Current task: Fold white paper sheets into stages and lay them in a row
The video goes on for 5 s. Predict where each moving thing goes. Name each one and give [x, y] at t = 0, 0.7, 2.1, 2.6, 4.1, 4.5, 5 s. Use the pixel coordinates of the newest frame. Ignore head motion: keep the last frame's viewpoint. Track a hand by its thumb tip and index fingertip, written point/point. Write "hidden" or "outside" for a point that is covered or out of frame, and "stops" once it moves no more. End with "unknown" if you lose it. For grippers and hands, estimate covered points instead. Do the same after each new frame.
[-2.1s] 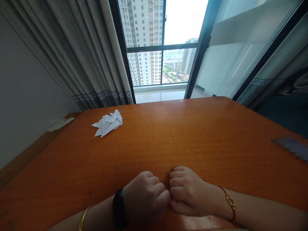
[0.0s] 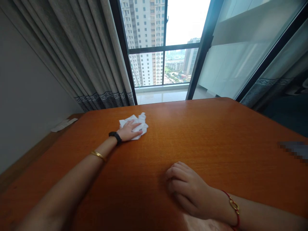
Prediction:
pile of folded white papers: [137, 126] [160, 142] [157, 138] [155, 136] stops
stack of V-shaped folded papers: hidden [154, 156] [159, 155] [160, 158] [159, 167] stops
left hand: [142, 132]/[140, 124] [144, 150]/[145, 140] [153, 156]/[152, 158] [157, 159]/[154, 158] [146, 158]/[151, 158] [147, 162]/[158, 159] [148, 159]/[156, 158]
right hand: [176, 190]/[170, 197] [172, 149]/[171, 135] [167, 156]/[166, 151] [167, 162]/[165, 154] [169, 161]/[165, 161] [168, 161]/[163, 158] [167, 158]/[163, 149]

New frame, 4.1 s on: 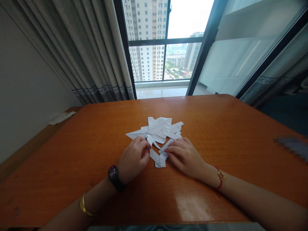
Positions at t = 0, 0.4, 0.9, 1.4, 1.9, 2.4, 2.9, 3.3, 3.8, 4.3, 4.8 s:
stack of V-shaped folded papers: [159, 158] [159, 159] [159, 158] [159, 159] [159, 159] [159, 155] [158, 159] [158, 161] [163, 158] [163, 156] [158, 147]
left hand: [146, 151]/[151, 150] [147, 154]/[158, 152] [148, 152]/[156, 151] [152, 151]/[156, 150] [152, 153]/[157, 150] [157, 151]/[153, 153] [153, 153]/[148, 151] [158, 169]/[154, 159] [161, 165]/[160, 162] [157, 158]/[158, 155] [158, 151]/[155, 153]
right hand: [169, 153]/[165, 153] [168, 154]/[163, 151] [167, 151]/[163, 143] [165, 154]/[161, 146] [166, 153]/[160, 139] [168, 169]/[160, 146] [168, 165]/[161, 164] [164, 169]/[162, 163] [164, 163]/[171, 167] [166, 158]/[165, 158] [177, 138]/[177, 132]

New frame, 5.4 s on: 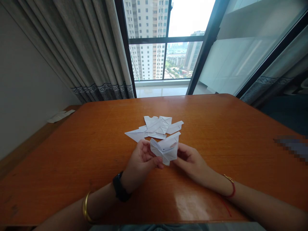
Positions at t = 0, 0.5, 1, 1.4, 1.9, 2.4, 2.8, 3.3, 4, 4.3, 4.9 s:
stack of V-shaped folded papers: [165, 153] [164, 155] [162, 155] [187, 123] [195, 107] [192, 106] [189, 106] stops
left hand: [165, 158]/[157, 148] [161, 159]/[160, 158] [161, 158]/[162, 157] [162, 158]/[161, 148] [162, 166]/[165, 160] [162, 167]/[165, 162] [164, 172]/[167, 164] stops
right hand: [170, 156]/[172, 158] [169, 157]/[165, 159] [166, 157]/[163, 156] [187, 125]/[191, 129] [198, 101]/[200, 106] unknown

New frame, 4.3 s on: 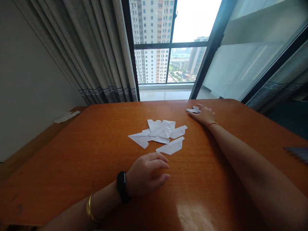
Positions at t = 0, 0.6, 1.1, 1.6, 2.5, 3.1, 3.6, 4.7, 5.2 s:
long folded white paper: [172, 147] [172, 147] [172, 147] [172, 147] [164, 155] [159, 147] [164, 154] [157, 160] [150, 148]
long folded white paper: [178, 132] [178, 132] [178, 132] [178, 132] [178, 132] [179, 145] [163, 149] [157, 158] [150, 147]
left hand: [167, 176]/[170, 170] [167, 177]/[169, 170] [168, 177]/[170, 171] [168, 177]/[170, 170] [165, 160]/[162, 156] [158, 149]/[155, 147] [163, 154]/[159, 148] [164, 159]/[166, 153] [159, 149]/[156, 141]
right hand: [189, 113]/[197, 105] [187, 108]/[198, 105] [187, 109]/[196, 105] [189, 106]/[195, 102] [171, 153]/[172, 148] [186, 151]/[187, 146] [174, 145]/[173, 142] [170, 154]/[171, 160] [157, 134]/[156, 127]

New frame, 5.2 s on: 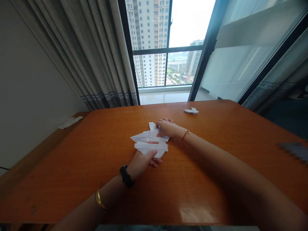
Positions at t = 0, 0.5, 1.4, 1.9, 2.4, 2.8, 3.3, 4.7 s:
long folded white paper: [152, 149] [163, 153] [165, 146] [165, 152] [167, 154] [170, 153] hidden [196, 120]
long folded white paper: [152, 148] [163, 152] [165, 146] [165, 152] [167, 154] [170, 153] hidden [196, 120]
long folded white paper: [159, 130] [174, 135] [165, 144] [165, 151] [167, 153] [170, 153] hidden [196, 120]
left hand: [160, 149]/[157, 143] [169, 150]/[167, 146] [166, 152]/[157, 137] [162, 151]/[162, 144] [162, 153]/[164, 151] [163, 152]/[162, 153] [162, 153]/[162, 140] [164, 152]/[158, 140]
right hand: [158, 135]/[157, 130] [180, 141]/[176, 136] [176, 150]/[177, 151] [174, 153]/[174, 154] [173, 154]/[174, 156] [176, 148]/[178, 148] unknown

